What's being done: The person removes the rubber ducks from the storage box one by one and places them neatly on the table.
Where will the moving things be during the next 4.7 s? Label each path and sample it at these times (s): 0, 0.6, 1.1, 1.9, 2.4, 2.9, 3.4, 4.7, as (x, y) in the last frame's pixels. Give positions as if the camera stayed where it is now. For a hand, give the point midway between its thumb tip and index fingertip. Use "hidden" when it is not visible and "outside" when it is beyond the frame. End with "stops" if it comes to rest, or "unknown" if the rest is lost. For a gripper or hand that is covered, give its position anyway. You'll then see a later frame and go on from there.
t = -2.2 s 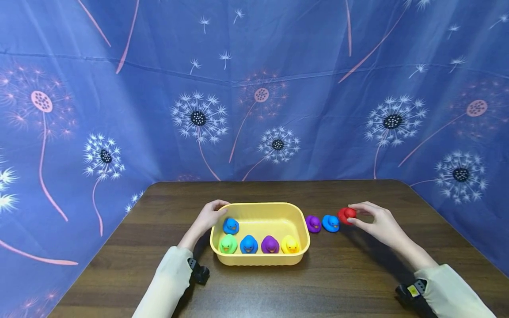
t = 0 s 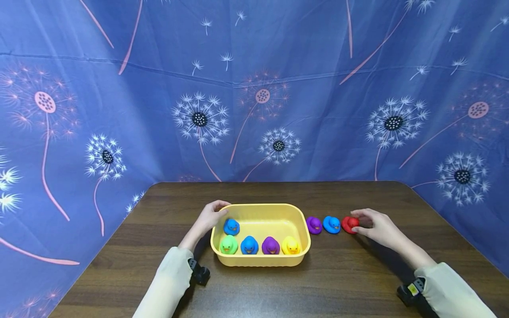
right hand: (359, 223) (348, 216) (328, 213) (306, 214) (295, 214) (282, 215) (267, 219) (238, 224)

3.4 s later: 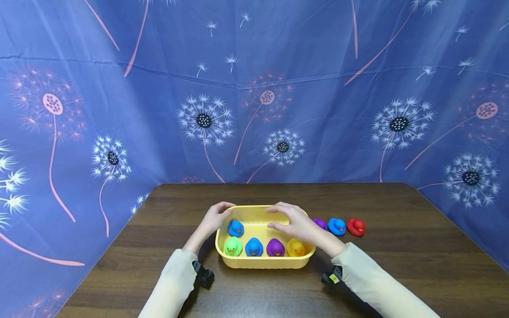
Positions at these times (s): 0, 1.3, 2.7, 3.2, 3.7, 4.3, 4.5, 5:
right hand: (271, 220) (242, 225) (239, 226) (240, 229) (242, 232) stops

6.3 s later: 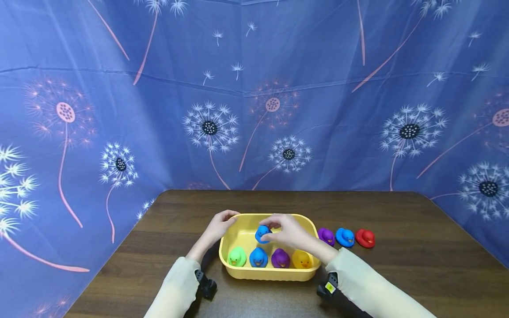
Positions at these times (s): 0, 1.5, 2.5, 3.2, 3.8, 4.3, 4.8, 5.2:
blue rubber duck: (263, 234) (285, 235) (303, 230) (316, 228) (328, 229) (339, 233) (350, 232) (358, 231)
right hand: (265, 233) (288, 233) (308, 232) (321, 231) (334, 230) (346, 233) (358, 233) (366, 232)

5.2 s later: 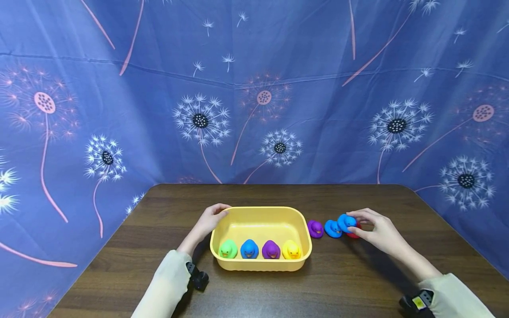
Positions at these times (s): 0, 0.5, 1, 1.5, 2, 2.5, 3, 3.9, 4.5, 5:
blue rubber duck: (347, 223) (355, 222) (363, 221) (369, 223) (371, 228) stops
right hand: (354, 224) (362, 222) (372, 221) (379, 223) (381, 228) (379, 231) (378, 232) (374, 222) (357, 221) (339, 222)

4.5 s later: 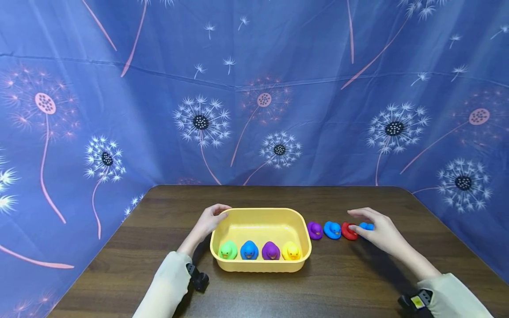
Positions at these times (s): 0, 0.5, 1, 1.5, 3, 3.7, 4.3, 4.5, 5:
right hand: (356, 222) (339, 223) (327, 225) (311, 231) (294, 255) (296, 256) (291, 247) stops

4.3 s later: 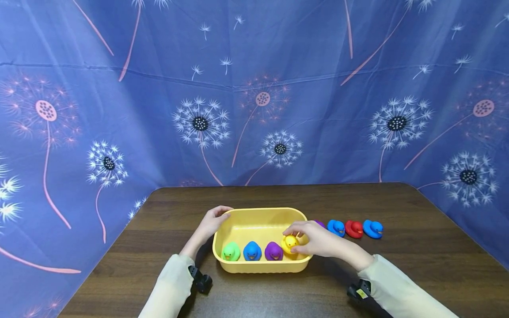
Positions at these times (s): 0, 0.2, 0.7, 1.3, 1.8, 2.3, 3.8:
yellow rubber duck: (290, 244) (290, 244) (291, 243) (293, 240) (305, 233) (314, 235) (325, 249)
right hand: (293, 246) (293, 246) (294, 245) (297, 242) (309, 235) (320, 237) (331, 251)

